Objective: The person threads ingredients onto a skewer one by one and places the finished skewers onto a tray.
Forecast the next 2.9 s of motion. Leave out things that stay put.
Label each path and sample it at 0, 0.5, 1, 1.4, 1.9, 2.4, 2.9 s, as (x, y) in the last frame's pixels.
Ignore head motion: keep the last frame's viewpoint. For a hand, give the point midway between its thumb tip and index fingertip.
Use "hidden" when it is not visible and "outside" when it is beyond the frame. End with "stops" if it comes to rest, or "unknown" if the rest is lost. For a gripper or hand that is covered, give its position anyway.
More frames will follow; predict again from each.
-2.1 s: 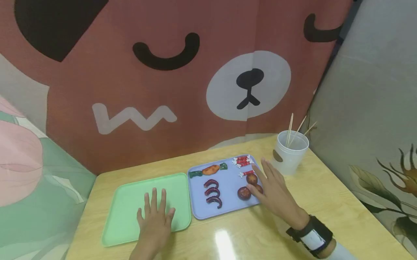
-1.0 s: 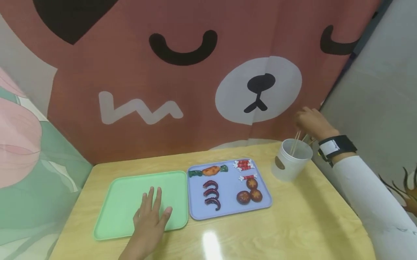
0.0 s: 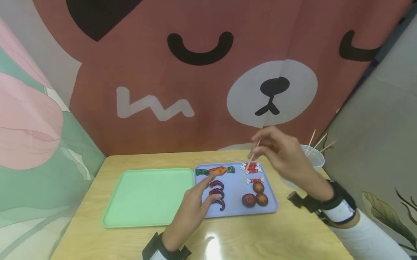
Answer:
wooden skewer: (250, 160) (215, 179) (192, 188) (191, 189) (200, 186) (206, 185) (209, 185)
dark red toy octopus tentacle: (220, 203) (220, 203) (216, 200) (213, 197) (227, 160) (226, 167) (218, 175)
left hand: (220, 187) (212, 204) (186, 211) (186, 213) (191, 209) (191, 205) (194, 204)
right hand: (256, 147) (224, 162) (218, 198) (215, 199) (227, 161) (226, 164) (218, 175)

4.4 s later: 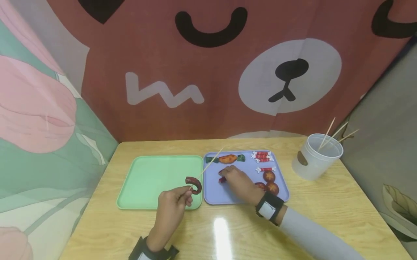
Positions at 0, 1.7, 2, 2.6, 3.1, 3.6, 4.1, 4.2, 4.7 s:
wooden skewer: (205, 168) (211, 176) (218, 172) (214, 169) (212, 171) (201, 174) (202, 173) (204, 172) hidden
dark red toy octopus tentacle: (195, 183) (200, 185) (205, 186) (203, 181) (202, 182) (191, 185) (191, 185) (192, 185) hidden
dark red toy octopus tentacle: (223, 180) (220, 167) (209, 179) (209, 173) (212, 170) (202, 174) (202, 175) (204, 175) hidden
dark red toy octopus tentacle: (222, 173) hidden hidden hidden hidden (223, 171) (223, 156) (225, 152) hidden
right hand: (224, 176) (222, 170) (212, 182) (210, 177) (214, 173) (225, 172) (222, 156) (225, 151) unknown

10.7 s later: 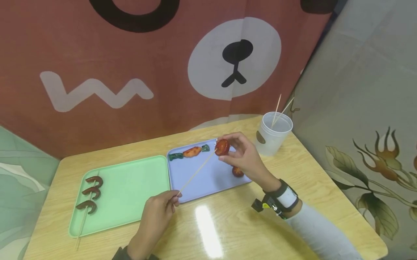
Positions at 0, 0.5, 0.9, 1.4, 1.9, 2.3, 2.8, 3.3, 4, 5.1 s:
wooden skewer: (197, 173) (196, 174) (197, 174) (196, 173) (197, 173) (197, 172) (198, 170) (197, 151) (180, 167) (202, 174)
round brown toy mushroom: (222, 147) (223, 146) (223, 146) (222, 147) (222, 146) (222, 145) (219, 147) (192, 171) (174, 184) (191, 191)
round brown toy mushroom: (238, 171) (238, 171) (238, 171) (238, 171) (238, 171) (238, 171) (238, 171) (238, 171) (235, 171) (221, 146)
left hand: (180, 195) (179, 197) (179, 198) (179, 198) (179, 197) (181, 196) (185, 197) (187, 183) (168, 197) (184, 202)
right hand: (223, 148) (223, 148) (223, 148) (222, 148) (222, 147) (222, 146) (219, 151) (195, 173) (236, 172) (225, 149)

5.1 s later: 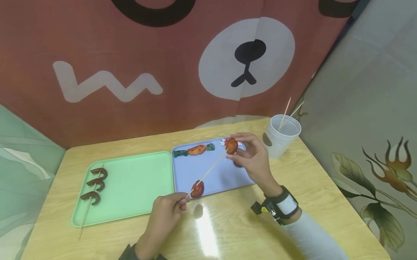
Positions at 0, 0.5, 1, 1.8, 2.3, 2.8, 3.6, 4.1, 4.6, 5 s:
wooden skewer: (208, 173) (208, 172) (203, 170) (186, 168) (194, 168) (202, 172) (200, 173) (196, 172) (185, 174) (128, 182)
round brown toy mushroom: (197, 189) (201, 189) (199, 183) (178, 185) (185, 187) (190, 190) (189, 190) (187, 189) (174, 190) (127, 191)
round brown toy mushroom: (231, 146) (226, 151) (206, 168) (184, 169) (192, 171) (199, 175) (198, 174) (195, 173) (183, 175) (128, 178)
round brown toy mushroom: (238, 162) (238, 162) (238, 162) (237, 161) (229, 148) (226, 147) (214, 156) (206, 161) (194, 163) (134, 165)
left hand: (188, 200) (194, 202) (191, 197) (169, 199) (175, 198) (179, 201) (178, 200) (176, 199) (161, 200) (118, 209)
right hand: (233, 149) (225, 157) (209, 169) (236, 163) (231, 146) (229, 142) (215, 154) (208, 158) (204, 161) (210, 167)

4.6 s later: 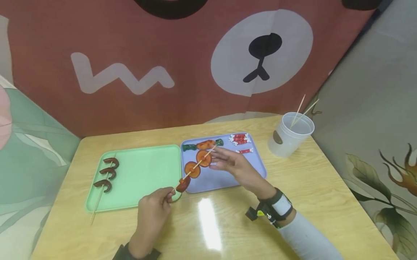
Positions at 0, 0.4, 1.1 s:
wooden skewer: (194, 168) (138, 173) (122, 178)
round brown toy mushroom: (183, 184) (137, 182) (121, 185)
round brown toy mushroom: (192, 170) (139, 170) (126, 173)
round brown toy mushroom: (204, 158) (145, 158) (130, 162)
left hand: (170, 193) (129, 199) (118, 203)
right hand: (214, 156) (219, 162) (241, 157)

